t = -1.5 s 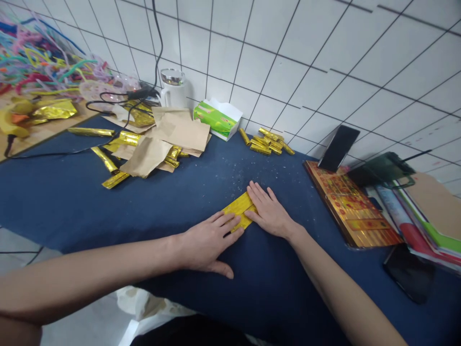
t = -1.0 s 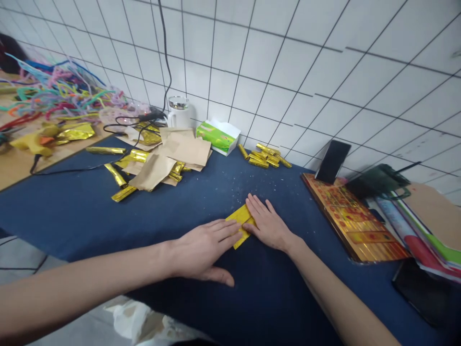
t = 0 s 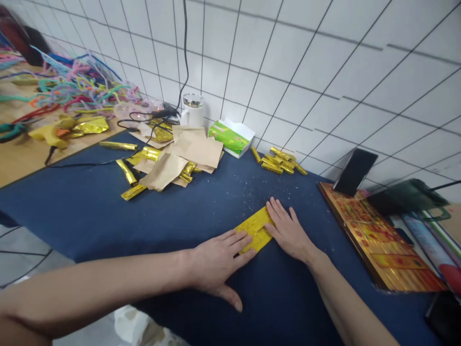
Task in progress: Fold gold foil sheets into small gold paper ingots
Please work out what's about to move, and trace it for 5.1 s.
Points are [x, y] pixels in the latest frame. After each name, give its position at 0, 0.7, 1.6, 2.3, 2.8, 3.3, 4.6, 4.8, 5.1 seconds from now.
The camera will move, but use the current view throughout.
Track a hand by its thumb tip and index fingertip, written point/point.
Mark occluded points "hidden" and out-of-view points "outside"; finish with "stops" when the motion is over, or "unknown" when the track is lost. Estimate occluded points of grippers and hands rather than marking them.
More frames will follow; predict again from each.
right hand: [266, 225]/[265, 203] [257, 243]/[268, 208] [258, 248]/[257, 219] [255, 255]/[258, 218] [258, 255]/[259, 217] [247, 252]/[247, 218] [266, 251]/[254, 231] [268, 251]/[256, 230] [275, 271]/[257, 254]

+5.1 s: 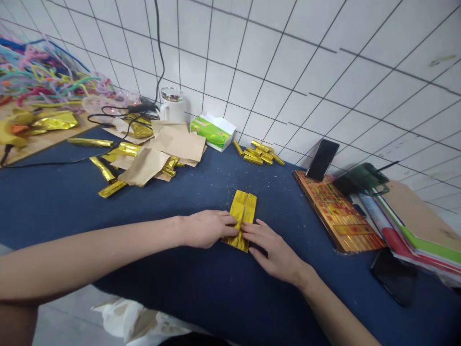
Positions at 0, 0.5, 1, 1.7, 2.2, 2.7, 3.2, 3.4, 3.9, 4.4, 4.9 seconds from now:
gold foil sheet: [241, 220] [241, 218] [243, 210] [241, 212] [244, 213] [244, 213] [244, 213] [244, 213] [244, 213] [243, 214] [248, 216]
left hand: [223, 238]/[240, 239] [222, 234]/[237, 233] [231, 227]/[233, 231] [230, 222]/[230, 223] [231, 222]/[234, 215] [228, 224]/[235, 218] [236, 231]/[237, 229] [236, 235]/[242, 230] [239, 269]/[243, 232] [241, 271]/[243, 232] [250, 271]/[247, 232]
right hand: [255, 248]/[240, 235] [252, 242]/[239, 237] [251, 232]/[245, 232] [252, 226]/[250, 228] [254, 227]/[251, 222] [252, 230]/[246, 228] [252, 231]/[246, 228] [252, 233]/[244, 229] [244, 255]/[246, 232] [243, 259]/[244, 234] [247, 260]/[245, 237]

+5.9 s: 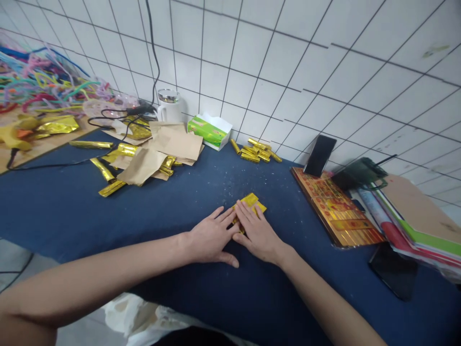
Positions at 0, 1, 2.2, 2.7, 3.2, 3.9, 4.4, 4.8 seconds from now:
left hand: [239, 269]/[244, 224] [244, 248]/[240, 223] [232, 226]/[240, 212] [230, 247]/[241, 215] stops
right hand: [231, 237]/[233, 207] [244, 218]/[238, 207] [246, 231]/[239, 212] [245, 244]/[244, 213] [250, 218]/[248, 211] [233, 200]/[233, 204] [247, 197]/[245, 200] [244, 201]/[245, 204]

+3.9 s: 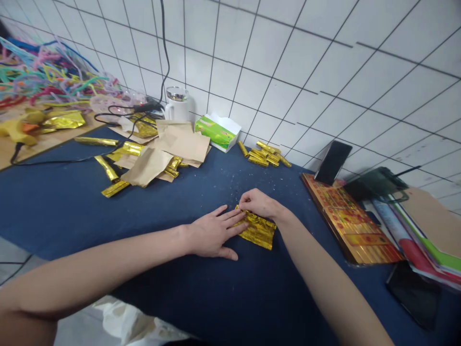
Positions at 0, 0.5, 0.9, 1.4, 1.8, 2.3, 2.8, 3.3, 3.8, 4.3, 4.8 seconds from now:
gold foil sheet: [255, 228] [250, 225] [249, 226] [250, 226] [250, 225] [249, 226] [248, 218] [249, 214] [246, 218] [243, 220] [243, 222]
right hand: [240, 206]/[240, 210] [254, 204]/[252, 206] [252, 208]/[252, 210] [254, 208]/[259, 218] [255, 209]/[256, 217] [259, 211]/[256, 217] [262, 206]/[262, 213] [263, 204]/[263, 208] [262, 211]/[257, 203] [257, 214]/[252, 211] [255, 215]/[243, 204]

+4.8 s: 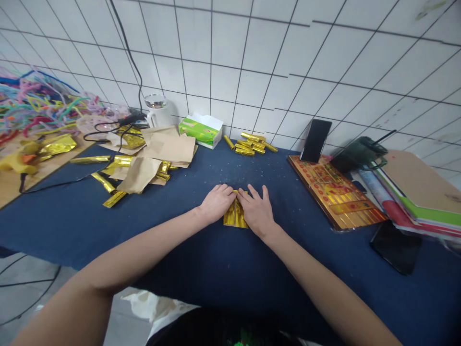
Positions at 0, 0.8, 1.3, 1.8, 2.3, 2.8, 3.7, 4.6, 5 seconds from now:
left hand: [233, 200]/[235, 198] [228, 217]/[234, 198] [227, 202]/[235, 189] [228, 215]/[233, 196] [225, 206]/[232, 194] [228, 200]/[229, 199] [232, 217]/[233, 199] [231, 221]/[234, 198] [228, 212]/[234, 197]
right hand: [244, 202]/[234, 194] [239, 219]/[238, 196] [240, 211]/[239, 193] [240, 213]/[240, 195] unknown

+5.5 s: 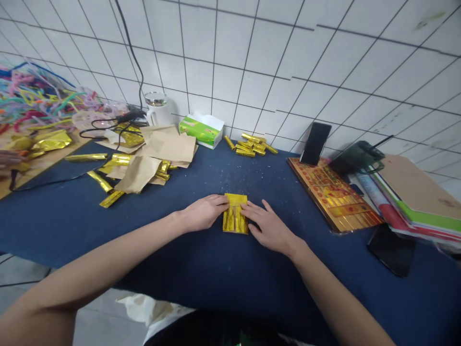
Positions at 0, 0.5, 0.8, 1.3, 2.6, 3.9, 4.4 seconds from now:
left hand: [220, 212]/[231, 208] [224, 233]/[230, 217] [226, 223]/[229, 218] [226, 215]/[229, 214] [228, 213]/[233, 207] [232, 223]/[237, 209] [232, 223]/[237, 209]
right hand: [254, 225]/[239, 212] [247, 227]/[241, 222] [247, 221]/[240, 218] [247, 215]/[243, 220] [246, 213]/[246, 215] [246, 213]/[248, 206] [250, 211]/[249, 215]

